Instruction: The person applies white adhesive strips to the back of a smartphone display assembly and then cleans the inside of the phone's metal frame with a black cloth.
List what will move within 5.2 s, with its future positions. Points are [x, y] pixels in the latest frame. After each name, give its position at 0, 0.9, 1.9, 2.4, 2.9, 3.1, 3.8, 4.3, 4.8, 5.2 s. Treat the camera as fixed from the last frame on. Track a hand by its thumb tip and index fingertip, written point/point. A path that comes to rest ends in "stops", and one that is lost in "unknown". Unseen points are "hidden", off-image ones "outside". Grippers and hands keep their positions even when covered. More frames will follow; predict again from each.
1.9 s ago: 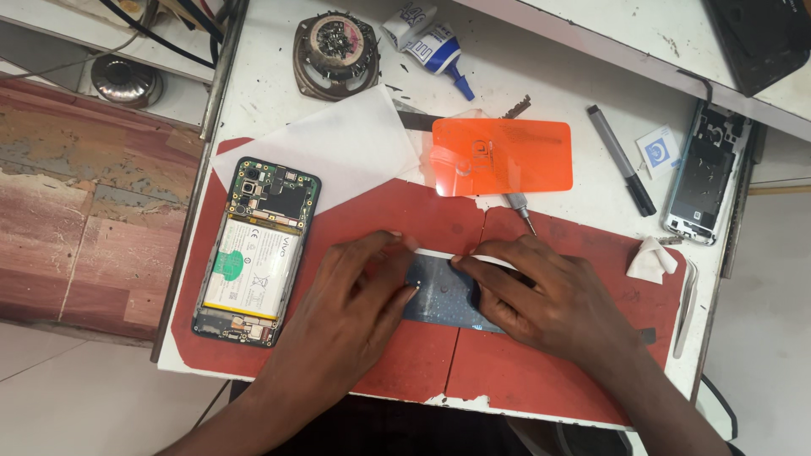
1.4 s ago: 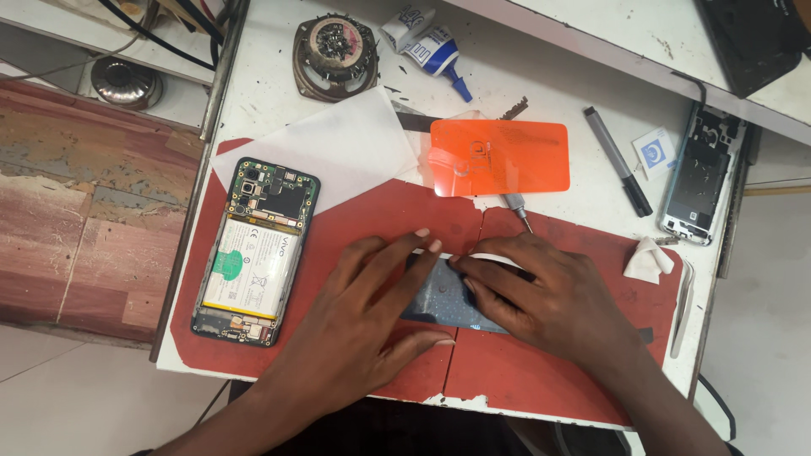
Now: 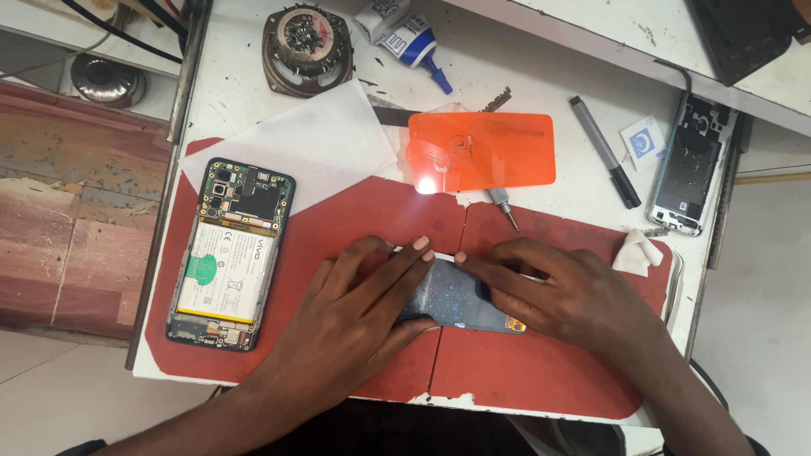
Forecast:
white adhesive strip: [522, 274] [519, 269] [531, 259] [541, 264] [540, 269] [539, 269] [531, 264] [517, 274] [510, 263] [506, 263]
left hand: [430, 333]/[421, 261] [429, 332]/[421, 257] [448, 326]/[457, 249] [446, 327]/[453, 247] [443, 328]/[453, 250] [441, 328]/[450, 249] [451, 330]/[456, 251] [467, 331]/[478, 252] stops
right hand: [498, 294]/[470, 259] [505, 292]/[478, 263] [515, 286]/[489, 258] [532, 297]/[507, 265] [532, 309]/[507, 267] [530, 310]/[506, 268] [539, 305]/[505, 261] [514, 302]/[506, 241] [522, 287]/[506, 243] [539, 298]/[511, 251]

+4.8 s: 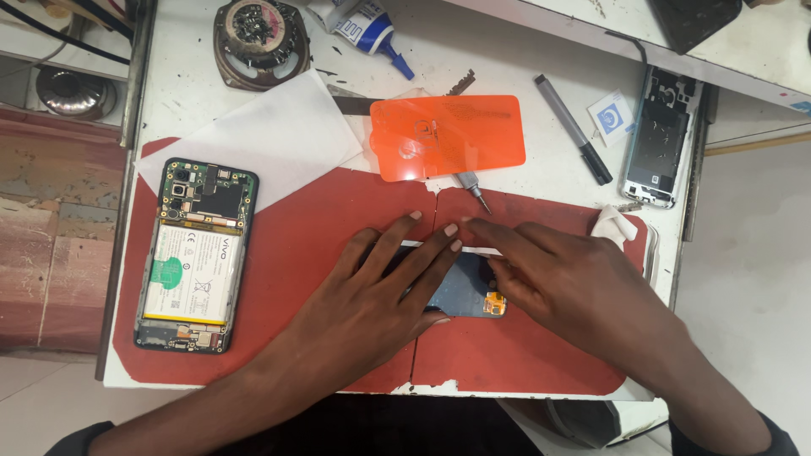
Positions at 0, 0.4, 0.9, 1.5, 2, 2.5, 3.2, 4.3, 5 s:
white adhesive strip: [483, 251] [479, 251] [532, 258] [531, 259] [531, 254] [536, 248] [520, 246] [533, 256] [531, 267]
left hand: [444, 321]/[449, 242] [443, 321]/[449, 242] [442, 322]/[448, 241] [440, 322]/[445, 243] [440, 316]/[447, 242] [439, 317]/[449, 242] [485, 255]/[450, 282] [484, 266]/[447, 281] [481, 264]/[455, 281]
right hand: [497, 273]/[478, 230] [513, 283]/[483, 238] [551, 277]/[490, 248] [561, 282]/[494, 257] [552, 283]/[491, 254] [545, 285]/[495, 261] [507, 262]/[510, 244] [509, 278]/[512, 268] [502, 283]/[501, 259]

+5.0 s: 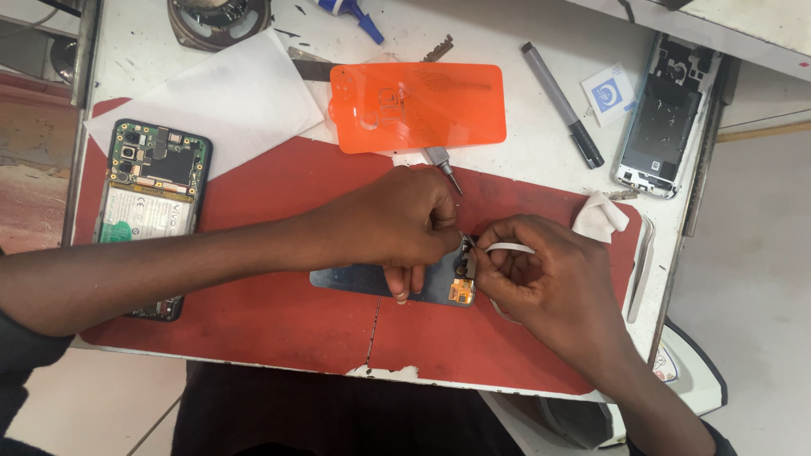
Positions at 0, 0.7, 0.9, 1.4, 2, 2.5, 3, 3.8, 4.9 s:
smartphone display assembly: [384, 275] [384, 275] [384, 275] [384, 275] [384, 275] [384, 275] [436, 269] [292, 244] [358, 290]
white adhesive strip: [511, 247] [507, 250] [507, 251] [520, 274] [538, 363] [537, 392] [594, 391] [508, 367] [453, 344]
left hand: [454, 242]/[425, 260] [447, 240]/[417, 256] [446, 240]/[418, 258] [449, 238]/[418, 258] [449, 300]/[432, 292] [429, 315]/[420, 219] [430, 314]/[445, 206] [237, 306]/[232, 225] [299, 341]/[271, 244]
right hand: [481, 264]/[482, 238] [479, 265]/[481, 241] [482, 269]/[483, 243] [484, 289]/[487, 267] [502, 367]/[506, 339] [530, 397]/[539, 370] [603, 393]/[614, 375] [495, 367]/[501, 346] [422, 348]/[428, 333]

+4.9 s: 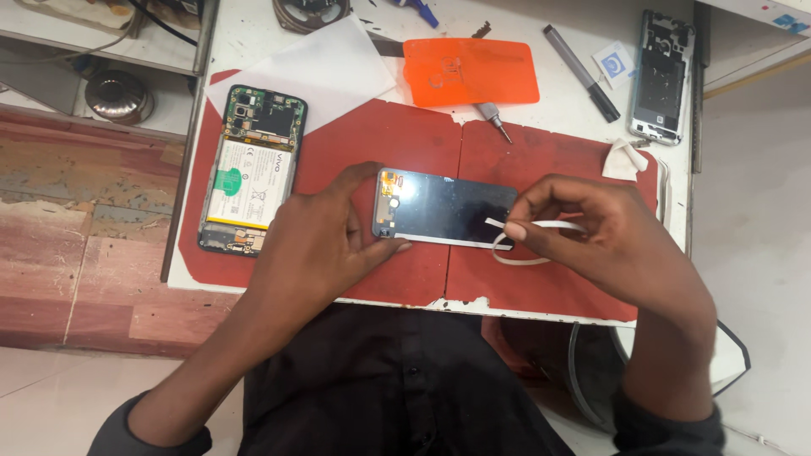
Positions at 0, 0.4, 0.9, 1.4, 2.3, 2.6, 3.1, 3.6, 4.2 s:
white adhesive strip: [539, 228] [493, 206] [484, 201] [472, 193] [439, 169] [439, 169] [440, 170] [440, 170] [446, 165]
left hand: [400, 249]/[374, 170] [419, 232]/[417, 199] [420, 219]/[412, 220] [415, 204]/[409, 202] [381, 185]/[382, 163] [380, 187]/[383, 166] [384, 198]/[390, 170] [402, 198]/[396, 166] [417, 203]/[403, 167]
right hand: [514, 234]/[514, 227] [466, 220]/[460, 219] [458, 215]/[448, 201] [445, 207]/[446, 183] [428, 181]/[432, 162] stops

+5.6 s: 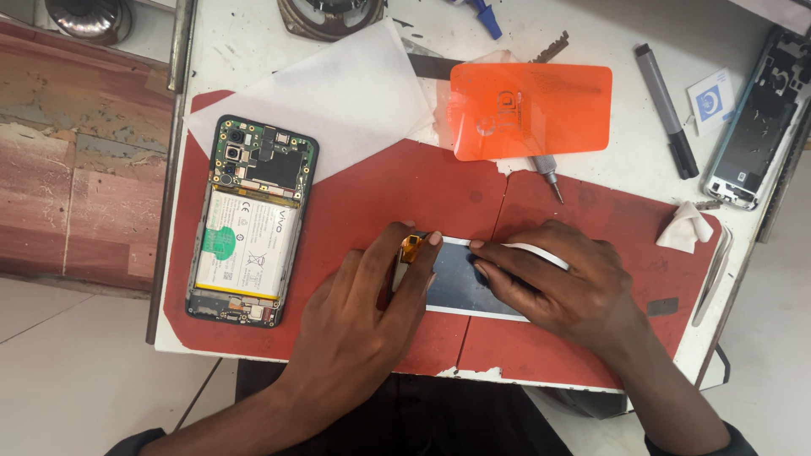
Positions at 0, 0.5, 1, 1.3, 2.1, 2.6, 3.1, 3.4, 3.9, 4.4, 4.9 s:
white adhesive strip: [535, 251] [534, 255] [534, 254] [532, 250] [532, 248] [482, 243] [554, 262] [554, 262] [554, 266] [548, 261] [508, 250]
left hand: [410, 287]/[428, 233] [417, 287]/[429, 232] [415, 287]/[427, 233] [440, 291]/[432, 232] [449, 296]/[426, 229] [458, 315]/[439, 230] [458, 311]/[436, 229] [461, 311]/[437, 227] [461, 313]/[438, 228] [459, 318]/[467, 242] [478, 327]/[471, 246]
right hand: [482, 265]/[481, 244] [480, 265]/[483, 245] [480, 267]/[483, 245] [480, 265]/[483, 243] [480, 268]/[482, 243] [517, 265]/[508, 239] [528, 290]/[503, 249] [525, 292]/[503, 248] [529, 290]/[504, 251] [522, 286]/[506, 249] [546, 271]/[536, 249]

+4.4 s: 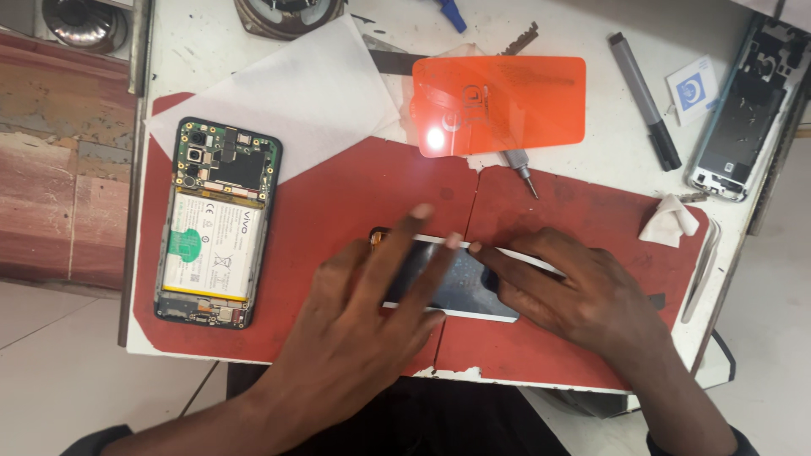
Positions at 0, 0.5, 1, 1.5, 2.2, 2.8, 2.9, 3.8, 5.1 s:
white adhesive strip: [530, 260] [490, 248] [562, 268] [559, 265] [548, 263] [542, 259] [547, 260] [549, 277] [532, 268]
left hand: [436, 320]/[440, 242] [456, 328]/[447, 246] [453, 328]/[447, 247] [455, 328]/[449, 249] [454, 327]/[448, 248] [474, 334]/[472, 243] [480, 329]/[479, 244] [479, 325]/[489, 252] [478, 323]/[489, 250]
right hand: [504, 285]/[485, 248] [530, 269]/[518, 247] [535, 293]/[523, 257] [536, 287]/[519, 255] [533, 292]/[515, 254] [544, 291]/[515, 252] [539, 290]/[515, 254] [530, 274]/[528, 255] [536, 279]/[531, 254]

